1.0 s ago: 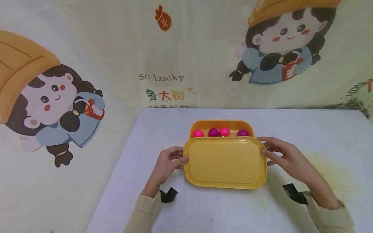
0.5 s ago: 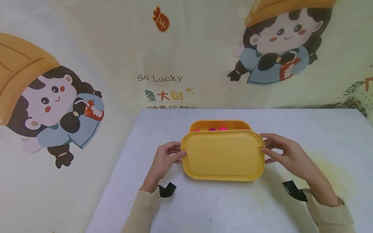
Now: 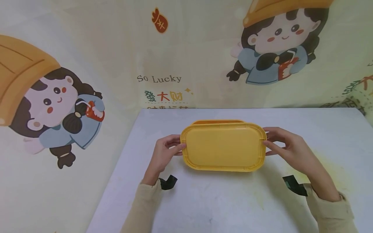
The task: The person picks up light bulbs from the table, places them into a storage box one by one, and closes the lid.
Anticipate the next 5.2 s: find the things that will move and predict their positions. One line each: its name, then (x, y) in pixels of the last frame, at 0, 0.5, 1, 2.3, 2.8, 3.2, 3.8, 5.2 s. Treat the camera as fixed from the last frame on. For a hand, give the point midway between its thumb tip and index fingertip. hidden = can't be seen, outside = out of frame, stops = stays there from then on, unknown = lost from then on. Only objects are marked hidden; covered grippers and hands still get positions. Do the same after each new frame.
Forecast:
yellow plastic box lid: (223, 147) (221, 139) (221, 136) (222, 135) (223, 136) (223, 138) (223, 139) (220, 136)
left hand: (185, 142) (183, 137) (183, 135) (182, 135) (183, 136) stops
right hand: (263, 140) (264, 136) (264, 133) (263, 135) (265, 136) (263, 137) (262, 136) (255, 133)

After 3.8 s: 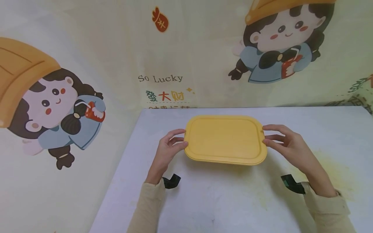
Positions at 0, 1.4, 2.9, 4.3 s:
right hand: (265, 137) (258, 133) stops

